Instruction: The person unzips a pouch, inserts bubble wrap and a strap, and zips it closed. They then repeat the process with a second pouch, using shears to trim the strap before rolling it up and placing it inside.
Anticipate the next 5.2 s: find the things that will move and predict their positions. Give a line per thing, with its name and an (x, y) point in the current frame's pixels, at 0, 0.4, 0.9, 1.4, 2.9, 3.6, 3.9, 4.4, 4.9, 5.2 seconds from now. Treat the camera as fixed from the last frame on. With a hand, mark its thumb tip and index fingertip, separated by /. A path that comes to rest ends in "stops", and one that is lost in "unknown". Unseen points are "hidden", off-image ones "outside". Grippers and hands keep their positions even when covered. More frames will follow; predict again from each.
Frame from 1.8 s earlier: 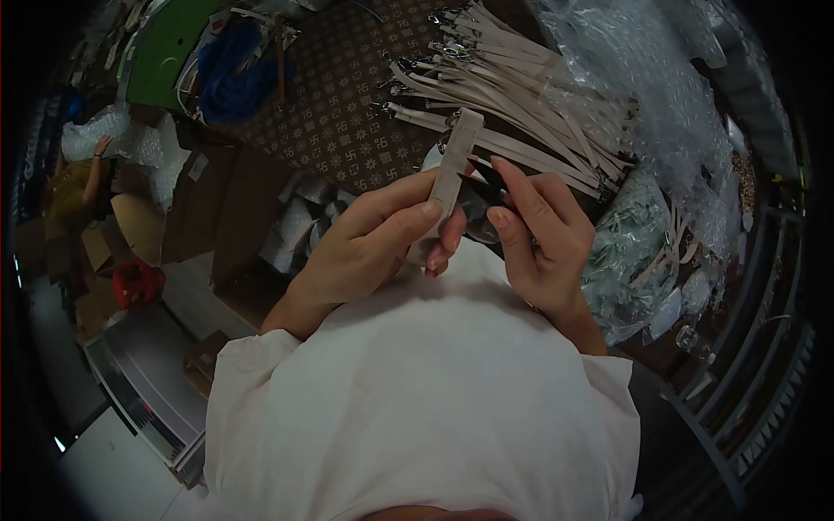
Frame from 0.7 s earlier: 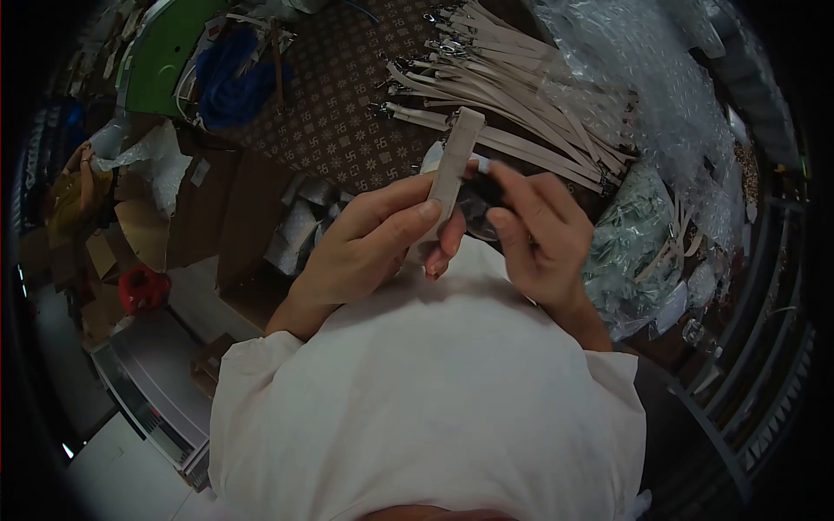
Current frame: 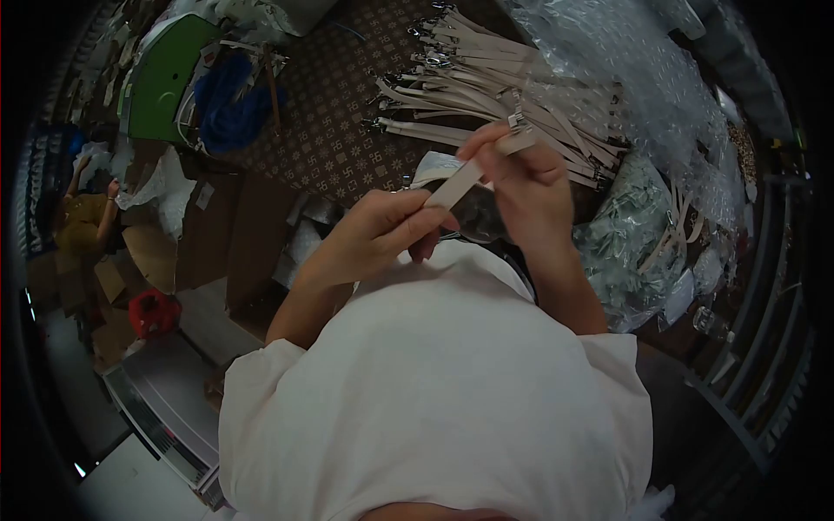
beige strap with metal clasps: (459, 184) (507, 154) (472, 158) (470, 143) (445, 107) (487, 230) (492, 217) (481, 205) (494, 192) hidden
pale blue patterned zip pouch: (472, 208) (472, 208) (472, 208) (472, 208) (461, 196) (468, 184) (468, 180) (500, 186) (497, 176) (486, 171)
black thread snips: (543, 210) (567, 218) stops
left hand: (433, 201)/(447, 220) (355, 213)/(357, 216) (318, 184)/(315, 168) (298, 200)/(317, 233) (409, 140)/(447, 127) (466, 239)/(468, 236) (476, 224)/(472, 220) (470, 191)/(463, 205) (477, 190)/(477, 186) (485, 202)/(484, 201)
right hand: (488, 149)/(470, 145) (695, 122)/(687, 109) (674, 145)/(667, 138) (677, 141)/(674, 131) (474, 172)/(481, 210) (497, 188)/(500, 181) (506, 184)/(502, 177) (511, 216)/(512, 204) (497, 233)/(495, 226) (497, 234)/(496, 230)

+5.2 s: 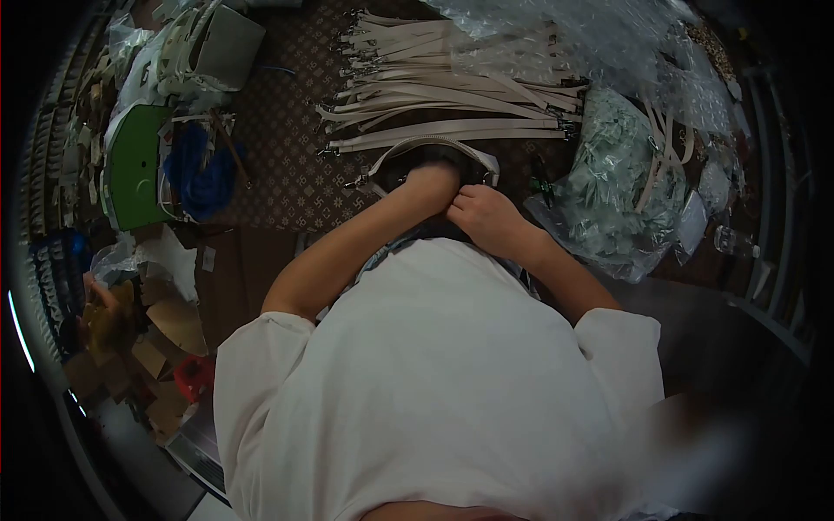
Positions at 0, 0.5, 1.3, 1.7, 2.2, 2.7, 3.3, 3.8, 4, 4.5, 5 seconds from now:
pale blue patterned zip pouch: (430, 163) (435, 184) (437, 185) (458, 182) (427, 175) (416, 172) (359, 184) (302, 300) (306, 296) (306, 296) hidden
pale blue patterned zip pouch: hidden hidden hidden hidden hidden hidden outside outside outside outside (336, 72)
left hand: (445, 192)/(445, 190) (415, 199)/(418, 199) (373, 192)/(373, 180) (358, 229)/(362, 221) (356, 255)/(366, 271) (324, 192)/(349, 196) (264, 171)/(291, 145) (296, 325)/(294, 310) (243, 245)/(239, 248) (264, 151)/(248, 153) (266, 146)/(262, 142)
right hand: (461, 221)/(459, 218) (450, 213)/(449, 206) (435, 208)/(440, 206) (355, 226)/(374, 229) (361, 219)/(380, 212) (414, 123)/(415, 119) (229, 240)/(202, 183) (273, 159)/(271, 132) (306, 68)/(317, 54) outside (399, 92)/(408, 68)

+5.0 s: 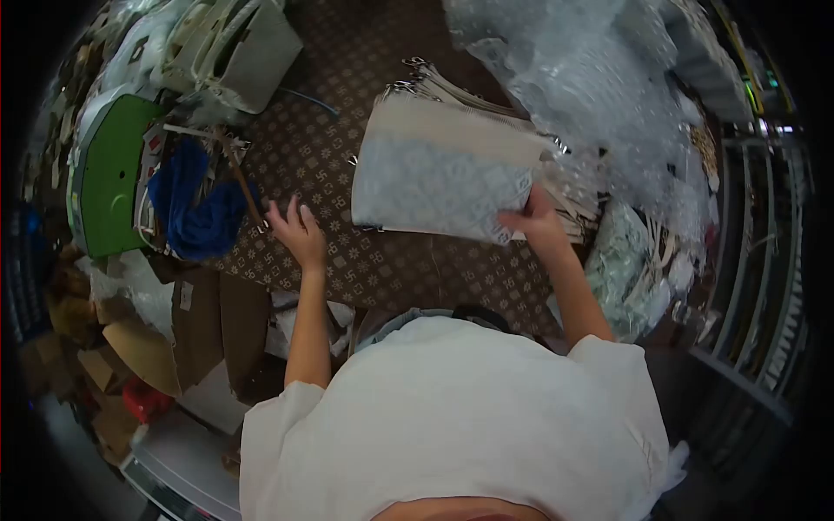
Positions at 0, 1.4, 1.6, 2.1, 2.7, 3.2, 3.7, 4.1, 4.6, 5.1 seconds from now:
pale blue patterned zip pouch: (446, 172) (516, 329) (515, 326) (521, 330) (536, 351) (535, 380) (535, 380) (535, 380) (535, 380) (498, 323)
clear bubble wrap piece: hidden hidden hidden (585, 111) (500, 228) (495, 213) (484, 227) (508, 281) (520, 317) (484, 310)
left hand: (304, 206)/(291, 194) (448, 291)/(467, 280) (445, 288)/(464, 276) (442, 295)/(461, 283) (456, 291)/(408, 221) (446, 232)/(464, 202) (407, 216)/(415, 204) (466, 292)/(394, 253) (457, 350)/(451, 333) (449, 335)/(460, 317)
right hand: (500, 213)/(505, 182) (639, 282)/(644, 279) (644, 283)/(643, 280) (605, 128)/(623, 117) (537, 202)/(505, 200) (542, 206)/(516, 190) (508, 293)/(534, 272) (536, 276)/(535, 250) (562, 335)/(563, 303) (523, 316)/(513, 312)

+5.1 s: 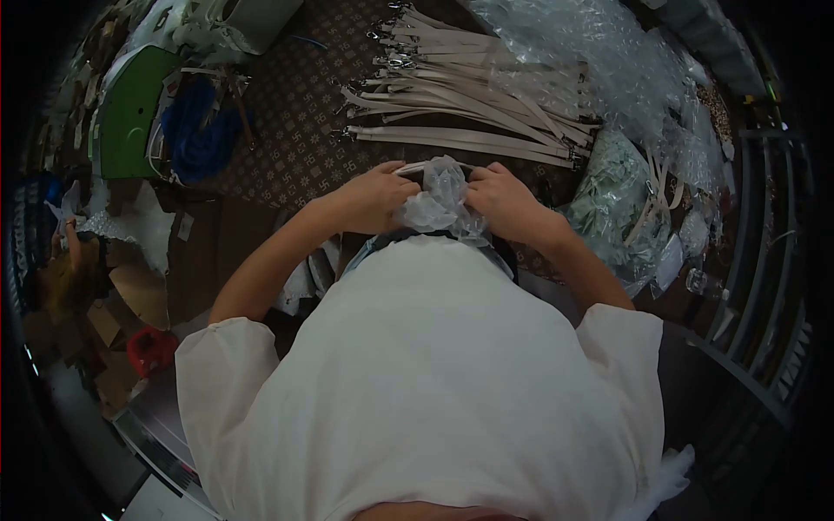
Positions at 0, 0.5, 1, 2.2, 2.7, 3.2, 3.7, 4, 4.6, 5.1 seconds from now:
beige strap with metal clasps: hidden hidden hidden hidden hidden (463, 108) (472, 129) (467, 156) (457, 186) (337, 178)
left hand: (400, 223)/(413, 203) (412, 202)/(413, 193) (386, 201)/(389, 197) (453, 229)/(453, 229) (456, 237)/(458, 231) (431, 208)/(442, 191) (382, 171)/(382, 193) (365, 209)/(387, 220) (364, 228)/(373, 231) (304, 141)/(335, 118)
right hand: (487, 212)/(474, 204) (485, 226)/(473, 208) (487, 223)/(487, 219) (454, 181)/(448, 165) (476, 127)/(479, 121) (483, 114)/(485, 112) (556, 77)/(562, 84) (563, 92)/(566, 95) (550, 131)/(550, 125) (380, 215)/(380, 200)

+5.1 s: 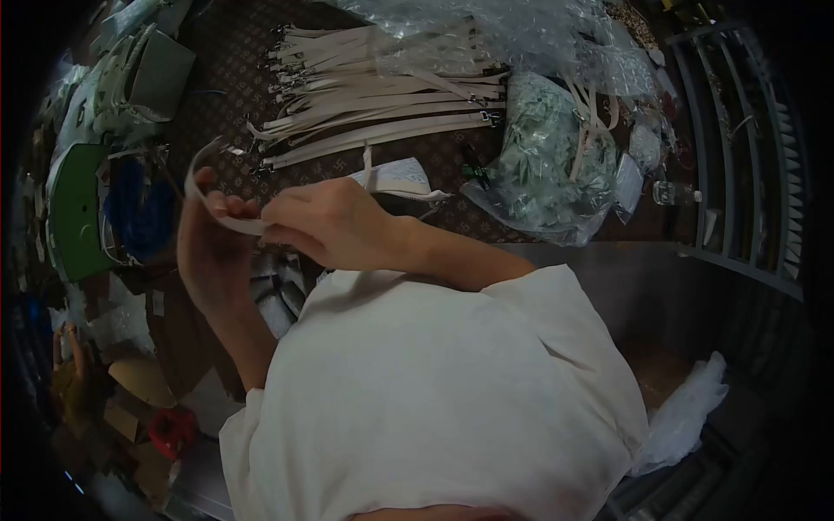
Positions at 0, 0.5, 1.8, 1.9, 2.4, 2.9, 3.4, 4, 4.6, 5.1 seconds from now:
black thread snips: (474, 168) hidden (305, 207) (297, 215) (285, 225) (282, 222) (282, 219) (286, 156) (301, 133) (321, 164)
beige strap with metal clasps: (228, 219) (182, 201) (222, 221) (225, 220) (229, 216) (231, 209) (231, 203) (256, 204) (280, 210) (273, 216)
left hand: (191, 197)/(213, 166) (181, 232)/(210, 228) (219, 259)/(242, 235) (222, 256)/(245, 239) (239, 255)/(251, 244) (240, 250)/(251, 243) (241, 249)/(251, 238) (245, 251)/(268, 237) (262, 245)/(290, 218) (266, 255)/(293, 223)
right hand: (277, 238)/(270, 224) (466, 150)/(475, 135) (298, 223)/(280, 200) (290, 223)/(280, 195) (293, 238)/(270, 206) (292, 238)/(269, 205) (295, 235)/(270, 203) (273, 184)/(252, 200) (276, 152)/(291, 178) (314, 161)/(309, 161)

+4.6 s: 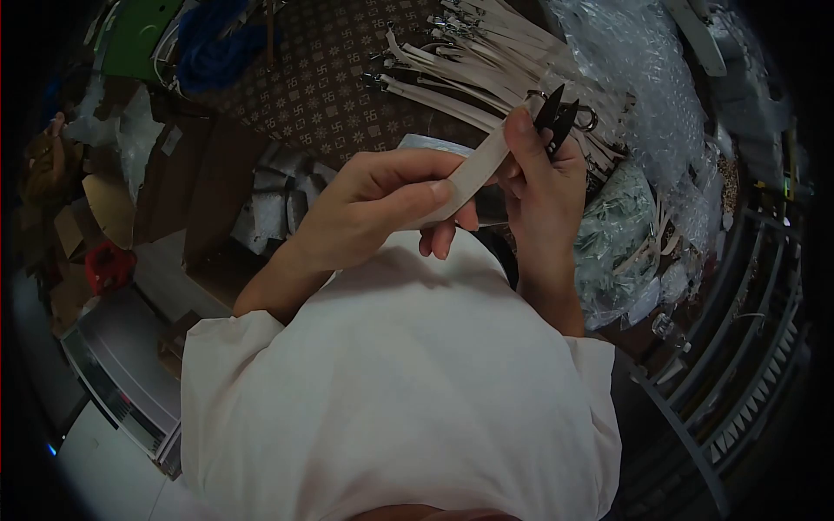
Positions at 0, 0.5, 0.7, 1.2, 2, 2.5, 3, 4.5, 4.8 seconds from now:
black thread snips: (555, 124) (541, 159) (520, 193) (473, 206) (478, 201) (488, 184) (492, 190) (493, 194) (488, 196)
left hand: (445, 188)/(479, 180) (437, 199)/(477, 186) (440, 200)/(478, 193) (440, 203)/(475, 192) (445, 200)/(480, 189) (447, 198)/(480, 197) (452, 205)/(487, 194) (447, 211)/(486, 194) (444, 213)/(483, 193)
right hand: (525, 118)/(499, 143) (550, 158)/(522, 142) (510, 210)/(531, 166) (475, 228)/(492, 188) (480, 224)/(499, 185) (488, 210)/(506, 173) (492, 213)/(511, 179) (493, 220)/(513, 183) (490, 223)/(508, 186)

